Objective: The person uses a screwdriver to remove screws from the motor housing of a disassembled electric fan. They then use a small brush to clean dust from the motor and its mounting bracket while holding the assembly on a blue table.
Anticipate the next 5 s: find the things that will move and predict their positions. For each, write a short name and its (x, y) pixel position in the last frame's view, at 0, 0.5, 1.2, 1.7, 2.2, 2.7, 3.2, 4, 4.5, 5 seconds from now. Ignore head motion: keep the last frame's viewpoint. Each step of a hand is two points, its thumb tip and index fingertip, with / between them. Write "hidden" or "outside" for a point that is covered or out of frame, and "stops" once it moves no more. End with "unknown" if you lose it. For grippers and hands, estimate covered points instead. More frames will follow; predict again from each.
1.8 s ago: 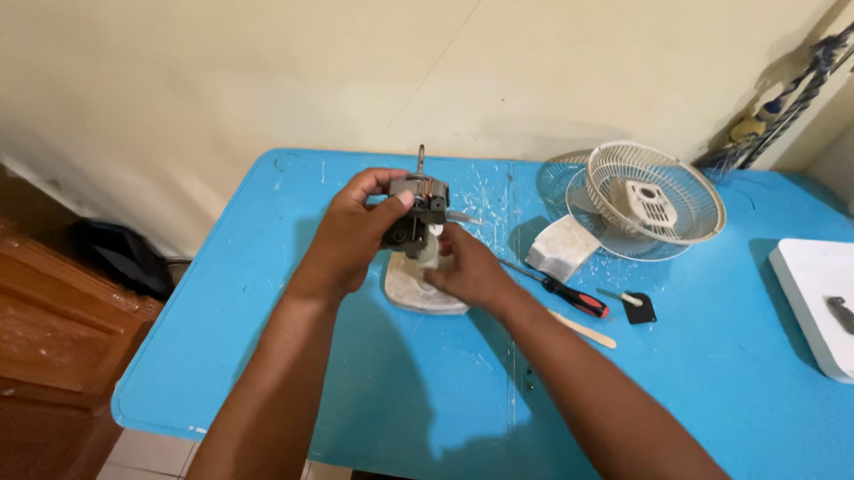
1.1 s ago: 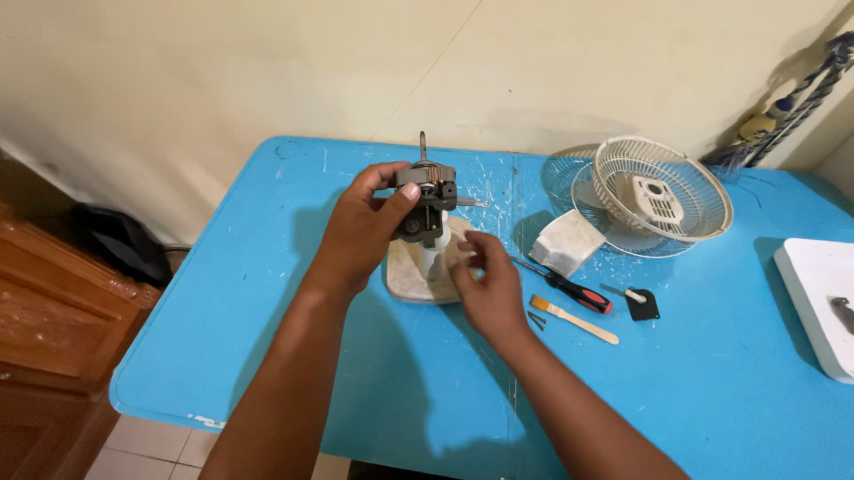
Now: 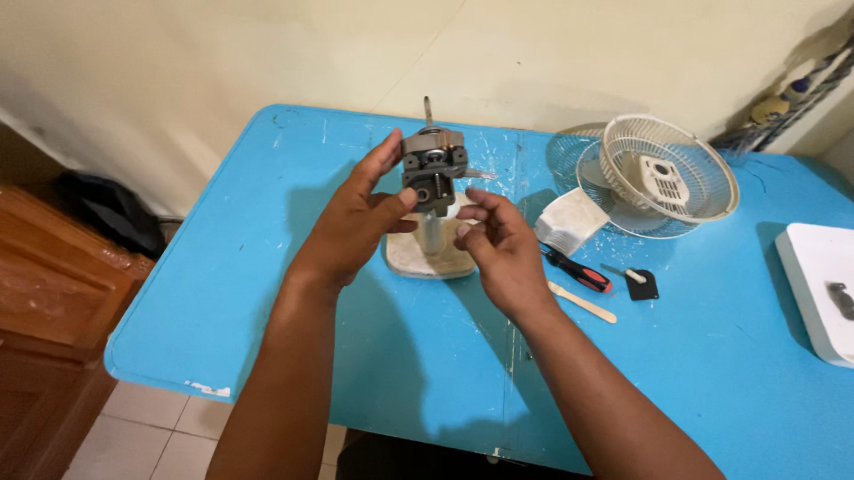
left hand: (411, 196)/(396, 134) (394, 187)/(394, 137) (434, 229)/(388, 134) (453, 187)/(419, 124) (432, 210)/(394, 123) (456, 200)/(396, 136) (378, 191)/(386, 132) (414, 205)/(390, 133) (415, 180)/(438, 123) (420, 175)/(444, 126)
right hand: (465, 231)/(467, 197) (454, 238)/(459, 199) (452, 238)/(451, 210) (442, 225)/(443, 192) (431, 232)/(429, 209) (432, 235)/(432, 222) (413, 245)/(438, 225) (419, 256)/(431, 246) (417, 252)/(435, 231) (415, 251)/(440, 230)

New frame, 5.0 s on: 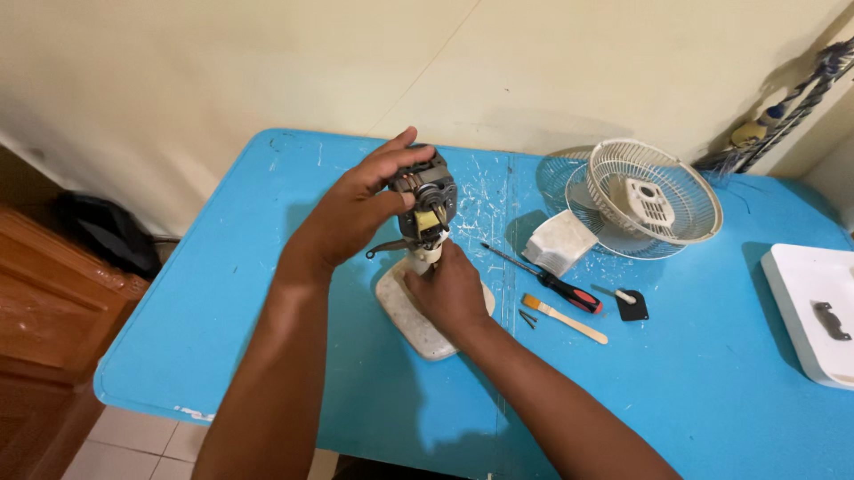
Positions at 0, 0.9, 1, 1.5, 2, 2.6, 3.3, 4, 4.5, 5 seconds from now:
small wooden-handled brush: (564, 319) (564, 319) (554, 308) (515, 274) (438, 183) (398, 213) (391, 203) (421, 144) (436, 197) (410, 231)
left hand: (406, 202)/(428, 156) (383, 169)/(396, 147) (378, 166)/(396, 147) (377, 172)/(390, 146) (378, 178)/(389, 149) (374, 172)/(391, 152) (367, 168)/(391, 149) (367, 177)/(390, 151) (380, 180)/(389, 150) (380, 185)/(388, 154)
right hand: (404, 274)/(429, 253) (573, 316)/(575, 304) (579, 324)/(582, 312) (543, 294)/(552, 287) (494, 219)/(498, 206) (460, 235)/(460, 222) (450, 235)/(448, 218) (466, 142)/(475, 146) (488, 200)/(490, 197) (467, 241)/(468, 236)

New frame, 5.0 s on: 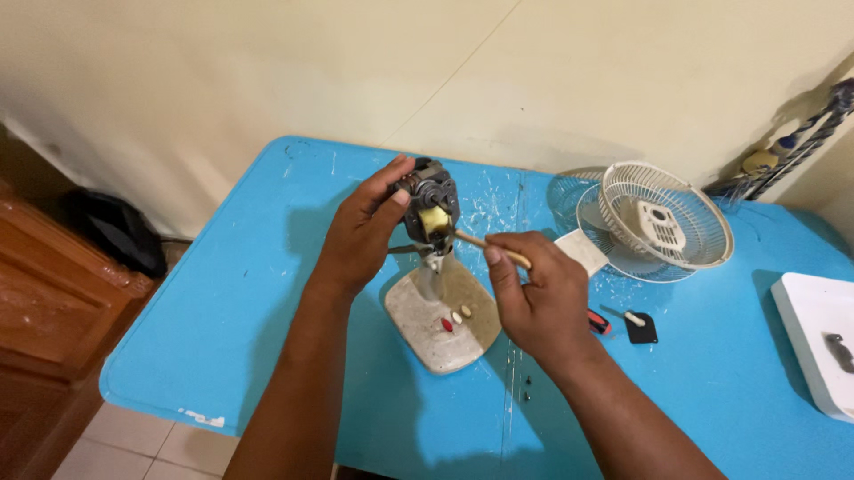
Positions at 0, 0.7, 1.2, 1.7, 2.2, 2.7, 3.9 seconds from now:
small wooden-handled brush: (482, 245) (461, 267) (472, 278) (505, 276) (544, 314) hidden hidden
left hand: (402, 196)/(410, 165) (397, 191)/(406, 162) (394, 185)/(400, 167) (395, 190)/(399, 168) (410, 253)/(368, 190) (434, 260)/(381, 189) (440, 266)/(413, 180)
right hand: (488, 255)/(488, 250) (461, 275)/(459, 264) (484, 282)/(483, 275) (518, 277)/(518, 270) (549, 323)/(554, 316) (464, 272)/(463, 236) (433, 275)/(429, 247)

